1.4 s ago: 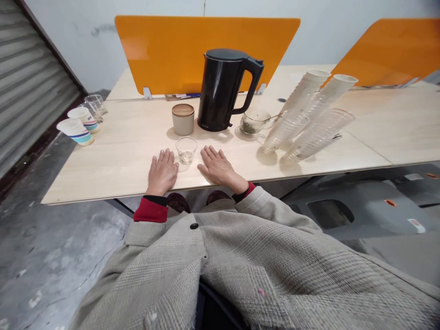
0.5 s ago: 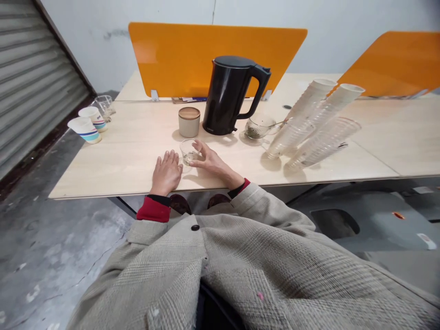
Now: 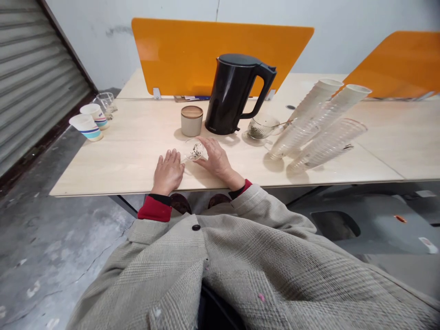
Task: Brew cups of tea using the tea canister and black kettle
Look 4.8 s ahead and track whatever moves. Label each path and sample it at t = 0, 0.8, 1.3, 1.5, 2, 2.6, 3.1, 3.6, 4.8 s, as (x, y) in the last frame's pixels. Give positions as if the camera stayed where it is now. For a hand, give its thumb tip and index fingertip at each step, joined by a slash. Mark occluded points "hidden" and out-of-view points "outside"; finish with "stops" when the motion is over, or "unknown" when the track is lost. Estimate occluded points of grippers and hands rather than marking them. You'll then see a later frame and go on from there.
clear plastic cup: (193, 151) (198, 146) (172, 135) (153, 134) (101, 144) (86, 149) (87, 148) (85, 147) (77, 140)
left hand: (182, 164)/(179, 152) (182, 164)/(179, 153) (152, 170)/(148, 161) (149, 170)/(146, 163) (152, 173)/(154, 174) (154, 176)/(156, 173) (154, 177)/(156, 173) (154, 177)/(156, 173) (144, 171)/(148, 168)
right hand: (194, 157)/(193, 137) (194, 151)/(197, 136) (172, 141)/(177, 131) (151, 140)/(160, 131) (99, 149)/(113, 139) (87, 155)/(94, 146) (88, 155)/(94, 147) (90, 154)/(94, 146) (177, 164)/(178, 157)

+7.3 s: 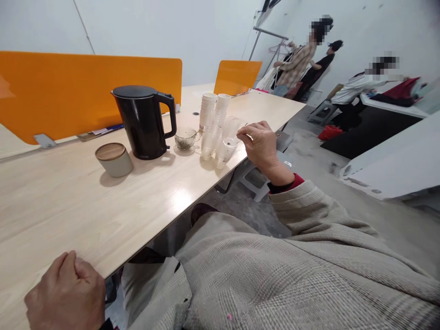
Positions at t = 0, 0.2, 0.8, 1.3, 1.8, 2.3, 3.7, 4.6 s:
clear plastic cup: (230, 139) (217, 136) (127, 197) (134, 190) stops
beige tea canister: (116, 163) (116, 163) (116, 163) (116, 163) (117, 168) (116, 167) (127, 237) (153, 220)
round wooden canister lid: (110, 151) (110, 151) (110, 151) (110, 151) (111, 156) (110, 155) (122, 224) (151, 205)
right hand: (238, 133)/(234, 139) (222, 137)/(219, 142) (134, 194)/(136, 201) (135, 170)/(122, 162) (106, 169)/(106, 147) (107, 167)/(106, 151) (122, 249)/(105, 213) (145, 222)/(140, 194)

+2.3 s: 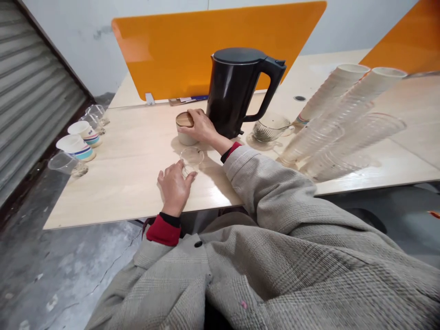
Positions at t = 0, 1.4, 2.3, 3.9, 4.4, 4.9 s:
beige tea canister: (186, 132) (175, 194) (197, 193) (201, 187) stops
round wooden canister lid: (186, 119) (175, 184) (203, 181) (247, 169) stops
long gold spoon: (280, 127) (280, 127) (280, 127) (280, 127) (284, 122) (310, 94)
left hand: (193, 171)/(184, 162) (194, 200)/(167, 173) (213, 199)/(189, 173) stops
right hand: (180, 130)/(184, 114) (168, 202)/(167, 168) (192, 193)/(197, 166) (296, 113)/(310, 108) (285, 103)/(300, 114) (335, 77)/(339, 88)

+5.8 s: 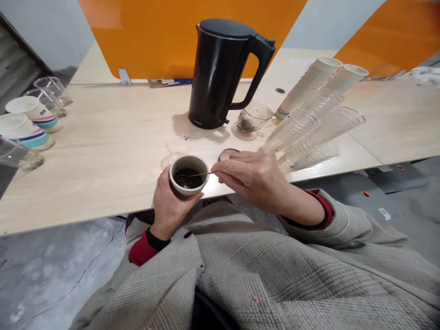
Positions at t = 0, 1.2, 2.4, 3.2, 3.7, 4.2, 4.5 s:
long gold spoon: (203, 174) (208, 157) (206, 128) (230, 107) (273, 98) (258, 115) (257, 118)
right hand: (215, 170)/(215, 178) (238, 145)/(240, 158) (233, 121)/(230, 130) (275, 107)/(263, 114) (296, 96)/(285, 101) (265, 115)/(261, 114) (226, 161)/(232, 143)

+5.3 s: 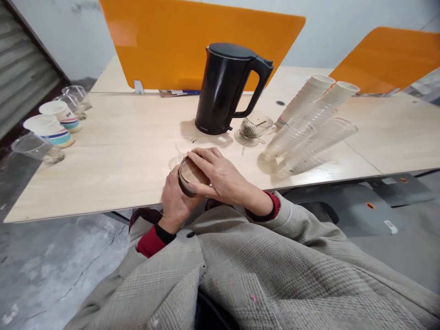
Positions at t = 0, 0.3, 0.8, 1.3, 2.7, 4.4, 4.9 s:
beige tea canister: (191, 182) (192, 183) (212, 152) (180, 116) (178, 124) stops
round wooden canister lid: (195, 171) (193, 171) (226, 138) (181, 101) (178, 111) stops
black electric kettle: (224, 89) (224, 89) (224, 89) (224, 89) (224, 89) (227, 98) (235, 118)
left hand: (204, 187)/(182, 163) (207, 189)/(182, 163) (190, 187)/(178, 167) (176, 179)/(172, 170) (182, 179)/(182, 166) (178, 178)/(177, 171) (204, 183)/(198, 166)
right hand: (185, 186)/(181, 156) (185, 193)/(180, 160) (211, 157)/(210, 119) (176, 114)/(174, 97) (184, 161)/(187, 151) (260, 80)/(258, 76) unknown

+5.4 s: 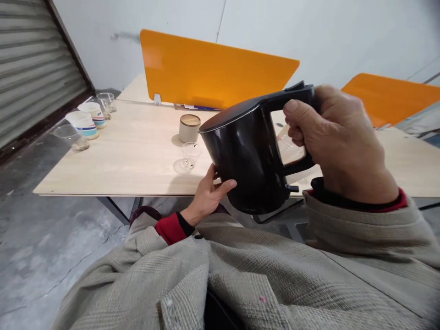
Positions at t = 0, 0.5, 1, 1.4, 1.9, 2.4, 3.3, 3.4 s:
black electric kettle: (247, 156) (243, 156) (240, 154) (239, 153) (237, 152) (236, 151) stops
left hand: (238, 179)/(229, 165) (231, 175)/(228, 166) (230, 171)/(230, 165) (229, 170)/(229, 165) (228, 170)/(229, 166) (226, 169)/(228, 168) stops
right hand: (286, 105)/(290, 119) (254, 103)/(261, 113) (242, 100)/(247, 111) (237, 100)/(242, 110) (233, 102)/(238, 110) (229, 102)/(234, 108) (226, 102)/(231, 105) (225, 101)/(230, 106)

